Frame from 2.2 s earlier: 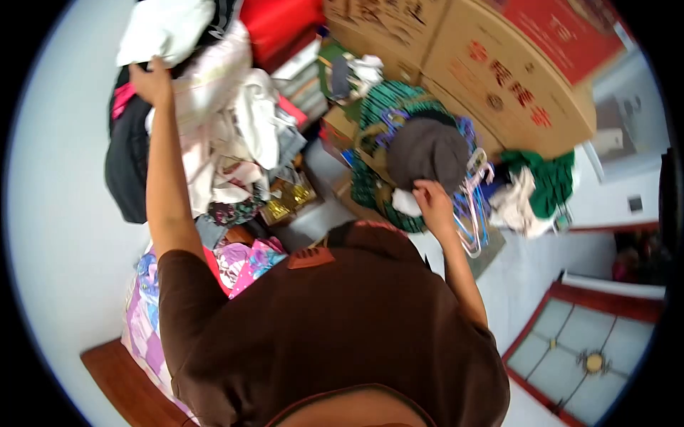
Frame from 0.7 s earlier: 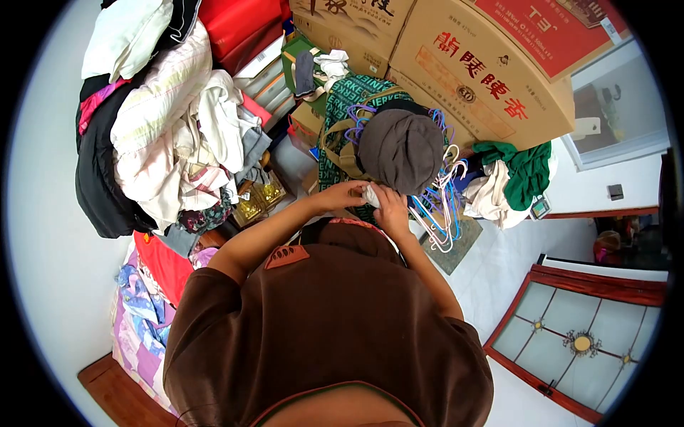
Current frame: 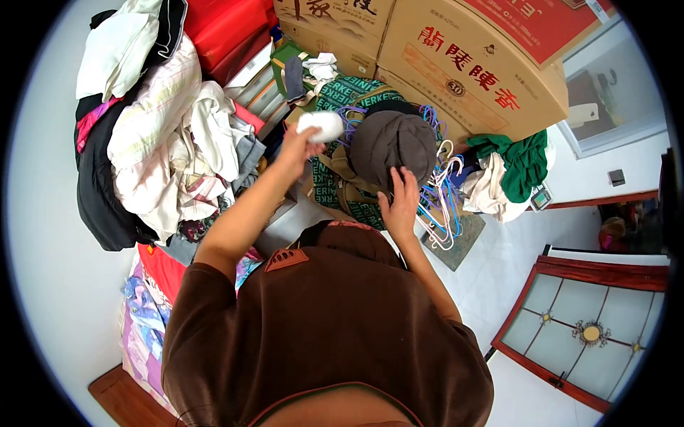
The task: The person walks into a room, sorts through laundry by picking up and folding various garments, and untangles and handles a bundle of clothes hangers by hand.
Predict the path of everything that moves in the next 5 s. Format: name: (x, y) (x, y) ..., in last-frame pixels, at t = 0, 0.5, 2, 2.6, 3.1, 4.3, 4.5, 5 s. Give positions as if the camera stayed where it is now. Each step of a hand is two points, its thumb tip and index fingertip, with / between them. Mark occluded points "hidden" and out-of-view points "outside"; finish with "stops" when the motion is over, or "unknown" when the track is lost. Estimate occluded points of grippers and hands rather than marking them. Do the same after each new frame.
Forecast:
rolled white socks: (320, 126) (332, 72) (325, 73) stops
folded dark gray garment: (392, 148) (392, 148) (365, 145) (370, 156) (378, 171) (95, 59) stops
bundle of plastic clothes hangers: (440, 192) (440, 192) (424, 164) (430, 154) (422, 135) (392, 151) stops
left hand: (319, 128)/(312, 121) (328, 69)/(317, 73) (348, 149)/(324, 123) (341, 153)/(322, 121) (357, 169)/(353, 156) (86, 112)/(89, 113) (101, 112)/(99, 112) (252, 137)/(252, 126)
right hand: (382, 194)/(395, 168) (387, 200)/(398, 175) (441, 199)/(442, 195) (410, 186)/(435, 161) (416, 173)/(436, 149) (417, 174)/(446, 151) (424, 167)/(439, 161) (421, 169)/(434, 162)

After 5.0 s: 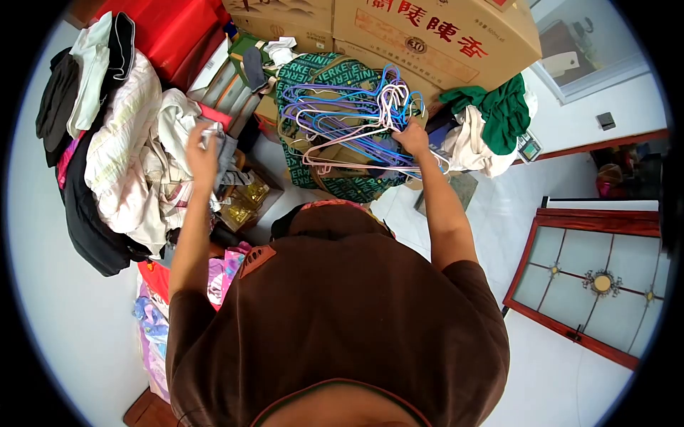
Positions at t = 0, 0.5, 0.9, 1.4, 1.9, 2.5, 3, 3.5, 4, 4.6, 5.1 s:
bundle of plastic clothes hangers: (356, 121) (342, 130) (338, 135) (339, 136) (339, 140) (377, 149) (382, 186) (429, 224) (454, 239) (464, 222) (440, 206)
green patterned duffel bag with tan straps: (337, 128) (337, 128) (337, 128) (337, 128) (337, 128) (337, 128) (337, 128) (347, 122) (352, 126) (348, 122) (348, 122)
left hand: (213, 134)/(210, 123) (334, 129)/(321, 87) (349, 127)/(341, 107) (350, 120)/(351, 102) (358, 111)/(356, 93) (381, 152)/(381, 108) (296, 132)/(280, 121) (300, 125)/(292, 123) (292, 122)/(288, 121) (330, 129)/(308, 109) (366, 161)/(367, 133)
right hand: (394, 134)/(407, 124) (378, 128)/(376, 113) (356, 138)/(357, 114) (338, 142)/(352, 114) (336, 133)/(344, 112) (355, 136)/(359, 136) (447, 178)/(445, 173) (484, 232)/(478, 229) (504, 243)/(501, 240) (508, 217)/(502, 215) (478, 200)/(471, 201)

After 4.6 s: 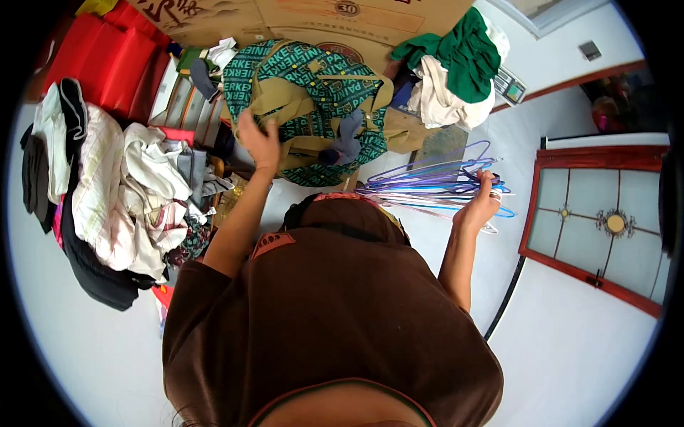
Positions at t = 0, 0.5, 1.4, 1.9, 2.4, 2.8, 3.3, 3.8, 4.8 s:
bundle of plastic clothes hangers: (438, 187) (409, 174) (354, 166) (350, 166) (353, 167) (351, 165) (360, 174) (365, 206) (419, 203)
green patterned duffel bag with tan straps: (307, 111) (307, 111) (307, 111) (307, 111) (305, 105) (298, 102) (314, 113) (329, 148) (293, 91)
blue-gray socks: (345, 139) (345, 139) (212, 27) (200, 62) stops
left hand: (277, 120)/(248, 107) (318, 144)/(311, 115) (203, 37)/(195, 34) (250, 118)/(246, 118) (238, 115)/(238, 117) (241, 105)/(241, 108) (251, 124)/(254, 115) (272, 152)/(271, 142) (264, 122)/(270, 120)
right hand: (489, 174)/(482, 172) (451, 159)/(444, 161) (404, 148)/(397, 149) (405, 149)/(398, 151) (407, 148)/(400, 150) (407, 144)/(399, 149) (414, 155)/(404, 162) (412, 181)/(402, 188) (482, 204)/(476, 206)

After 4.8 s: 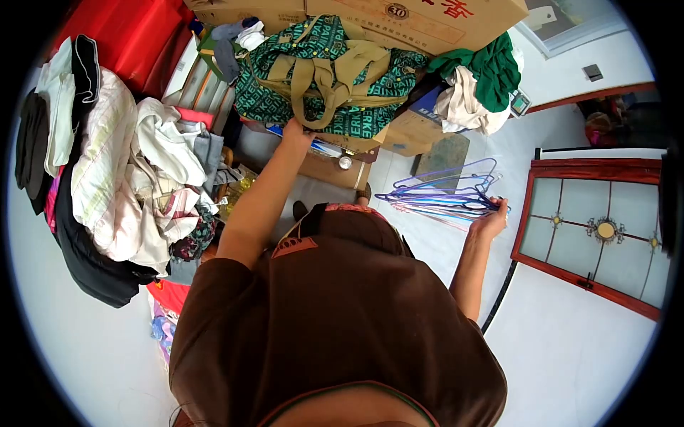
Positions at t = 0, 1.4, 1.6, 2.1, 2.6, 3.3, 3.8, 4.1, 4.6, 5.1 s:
bundle of plastic clothes hangers: (449, 199) (425, 180) (424, 169) (445, 185) (463, 193) (493, 174) (500, 187) (521, 186) (421, 150) (348, 66)
green patterned duffel bag with tan straps: (326, 83) (330, 72) (326, 75) (323, 81) (312, 86) stops
left hand: (300, 110)/(304, 108) (320, 107)/(322, 108) (315, 110)/(317, 117) (298, 117)/(306, 121) (300, 124)/(310, 133) (317, 137)/(323, 143) (307, 151)/(319, 153) (303, 179)/(315, 180) (387, 240)/(370, 173) (366, 96)/(328, 88)
right hand: (505, 200)/(500, 202) (486, 177)/(478, 177) (489, 172)/(482, 172) (498, 190)/(493, 189) (509, 198)/(504, 196) (520, 172)/(516, 174) (538, 187)/(530, 191) (561, 214)/(560, 203) (487, 184)/(483, 164) outside

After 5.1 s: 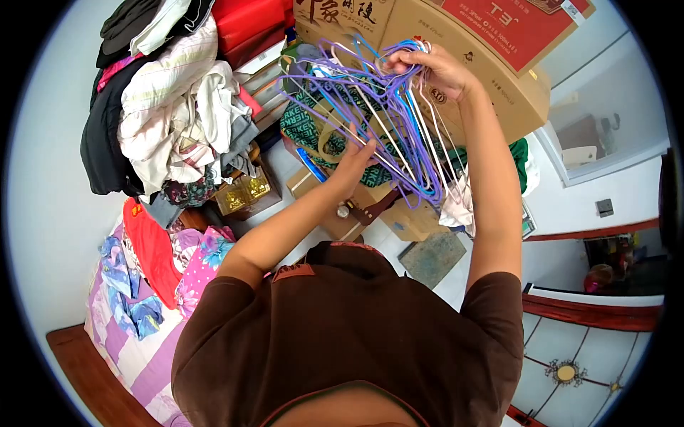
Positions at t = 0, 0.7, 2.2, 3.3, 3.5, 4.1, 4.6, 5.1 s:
bundle of plastic clothes hangers: (374, 117) (398, 110) (394, 126) stops
green shirt: (518, 162) (518, 162) (512, 172) (440, 280) (437, 279) (433, 293) (425, 284) (431, 283)
left hand: (372, 139)/(351, 125) (397, 132)/(371, 118) (367, 175)/(367, 179) (420, 287)/(427, 279) (429, 264)/(430, 264) (461, 278)/(462, 281) (434, 269)/(429, 261) (428, 262)/(433, 260)
right hand: (402, 54)/(401, 63) (415, 138)/(420, 114) (541, 178)/(540, 176) (483, 284)/(467, 282) (486, 286)/(477, 282) (441, 298)/(451, 282) (465, 276)/(463, 271) (464, 278)/(467, 273)

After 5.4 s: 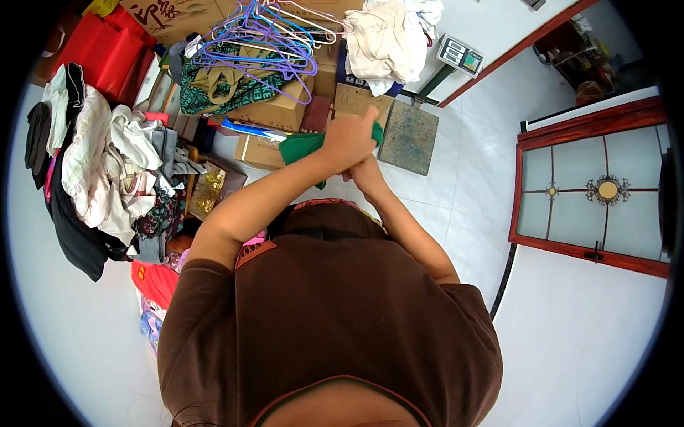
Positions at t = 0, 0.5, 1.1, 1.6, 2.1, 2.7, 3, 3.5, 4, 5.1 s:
green shirt: (312, 147) (400, 163) (387, 174) (423, 181) (401, 149) (400, 183) (354, 172) (338, 136) (386, 168) (386, 175)
left hand: (369, 137)/(372, 117) (399, 202)/(402, 192) (396, 183)/(396, 178) (402, 250)/(409, 246) (392, 153)/(390, 142) (339, 183)/(348, 168) (280, 134)/(286, 128) (336, 117)/(343, 122) (392, 179)/(396, 172) (356, 180)/(367, 171)
right hand: (343, 155)/(339, 157) (387, 145)/(386, 141) (419, 150)/(402, 149) (405, 131)/(399, 122) (389, 131)/(387, 115) (379, 163)/(381, 131) (409, 198)/(400, 183) (405, 154)/(402, 151) (368, 165)/(364, 150) (405, 150)/(409, 143)

